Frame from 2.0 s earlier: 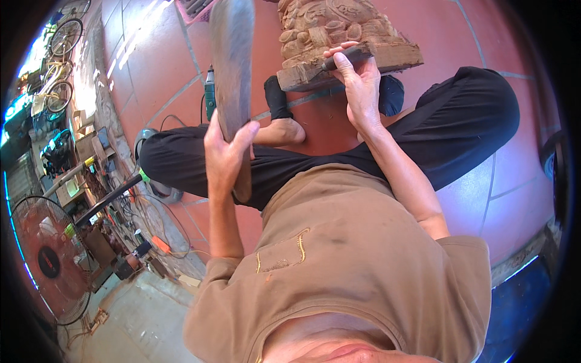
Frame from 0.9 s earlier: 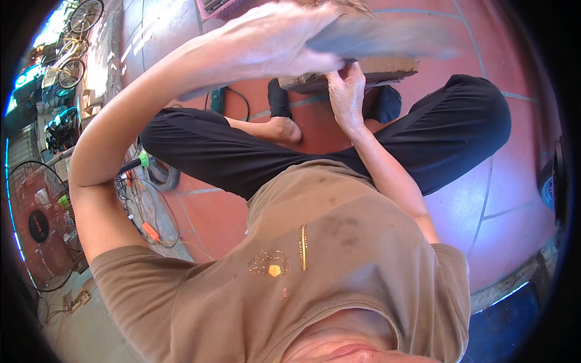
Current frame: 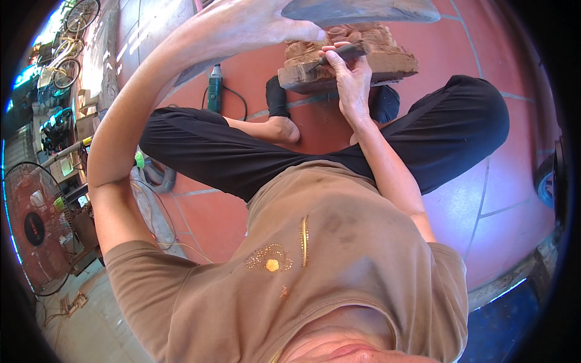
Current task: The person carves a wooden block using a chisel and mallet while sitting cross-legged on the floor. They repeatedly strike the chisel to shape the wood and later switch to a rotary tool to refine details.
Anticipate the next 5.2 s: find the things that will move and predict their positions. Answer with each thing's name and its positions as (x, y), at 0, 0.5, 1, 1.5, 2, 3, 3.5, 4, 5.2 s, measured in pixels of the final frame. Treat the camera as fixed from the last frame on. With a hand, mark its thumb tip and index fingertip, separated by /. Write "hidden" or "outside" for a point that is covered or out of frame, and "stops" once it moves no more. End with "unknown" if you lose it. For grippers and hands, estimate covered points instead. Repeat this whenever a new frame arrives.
long flat wooden mallet: (296, 12) (311, 17) (348, 9) (385, 1) (253, 23) (244, 78) (240, 80) (235, 84) (243, 84)
dark-handled chisel: (335, 57) (335, 57) (332, 59) (334, 56) (322, 64) (328, 68) (321, 86) (282, 105) (270, 107)
left hand: (315, 33)/(286, 11) (323, 39)/(303, 15) (334, 49)/(327, 17) (383, 32)/outside (276, 36)/(264, 21) (251, 74)/(255, 75) (250, 75)/(250, 78) (245, 77)/(243, 83) (252, 82)/(251, 84)
right hand: (330, 51)/(333, 46) (328, 52)/(332, 46) (322, 55)/(329, 48) (324, 53)/(329, 47) (314, 66)/(317, 58) (315, 70)/(317, 61) (307, 86)/(304, 74) (283, 113)/(273, 102) (263, 132)/(254, 113)

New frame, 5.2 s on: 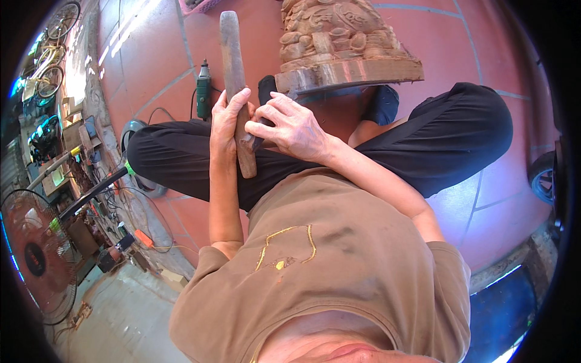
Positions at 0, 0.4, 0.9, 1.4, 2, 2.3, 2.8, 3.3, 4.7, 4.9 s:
long flat wooden mallet: (236, 91) (234, 93) (234, 102) (227, 106) (206, 115) (207, 121) (203, 124) (197, 131) (209, 128) (207, 127)
dark-handled chisel: (268, 118) (255, 106) (258, 99) (258, 94) (255, 92) (254, 92) (257, 87) (256, 94) (252, 93) (256, 104)
left hand: (247, 89)/(244, 91) (237, 95)/(242, 94) (242, 104)/(246, 105) (241, 111)/(243, 105) (231, 129)/(222, 116) (237, 140)/(223, 124) (236, 144)/(221, 129) (237, 155)/(216, 136) (237, 146)/(224, 133) (235, 145)/(221, 133)
right hand: (261, 144)/(252, 127) (245, 124)/(233, 108) (248, 111)/(237, 92) (246, 105)/(239, 86) (252, 96)/(238, 84) (253, 94)/(240, 84) (260, 88)/(248, 78) (258, 97)/(248, 87) (255, 99)/(244, 90) (255, 108)/(244, 101)

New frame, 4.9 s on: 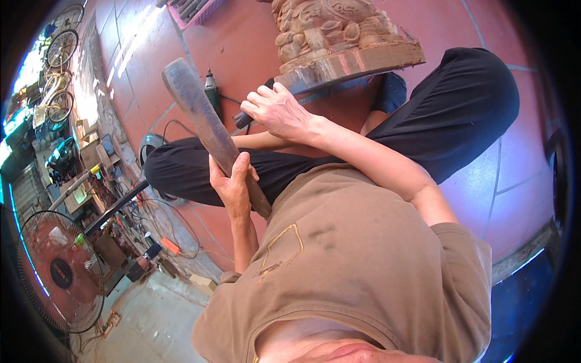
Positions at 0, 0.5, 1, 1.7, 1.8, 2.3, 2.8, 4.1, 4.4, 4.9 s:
long flat wooden mallet: (214, 137) (217, 136) (221, 133) (218, 136) (217, 134) (218, 118) (224, 75) (238, 42) stops
dark-handled chisel: (261, 109) (259, 102) (260, 93) (279, 102) (282, 110) (316, 67) (316, 54) (311, 45) (303, 37) (235, 53)
left hand: (242, 152)/(229, 140) (244, 150)/(231, 138) (247, 146)/(235, 134) (243, 145)/(233, 135) (242, 144)/(233, 133) (240, 129)/(235, 118) (236, 71)/(235, 74) (294, 35)/(293, 17) (315, 45)/(315, 26) (247, 52)/(240, 57)
right hand: (260, 112)/(248, 107) (256, 116)/(247, 102) (251, 105)/(243, 87) (265, 110)/(260, 100) (270, 125)/(266, 111) (316, 69)/(314, 59) (326, 60)/(315, 47) (327, 51)/(313, 36) (321, 42)/(308, 33) (308, 54)/(302, 46)

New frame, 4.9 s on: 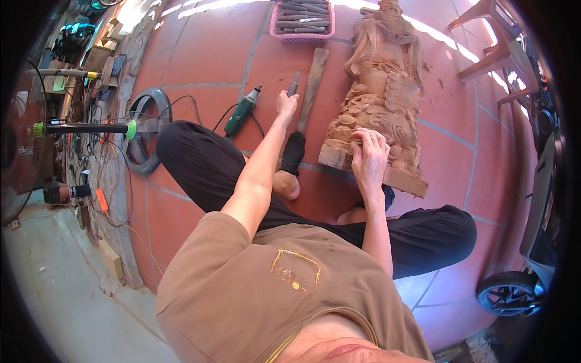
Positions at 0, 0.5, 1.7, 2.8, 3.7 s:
green corded rotary tool: (242, 112) (242, 112) (258, 81) (355, 158) (341, 152)
left hand: (297, 95)/(288, 93) (292, 97)/(285, 86) (261, 97)/(253, 87) (267, 131)/(296, 106) (291, 151)/(312, 129)
right hand: (355, 144)/(357, 136) (358, 140)/(358, 134) (389, 124)/(389, 118) (368, 136)/(348, 116) (359, 140)/(335, 126)

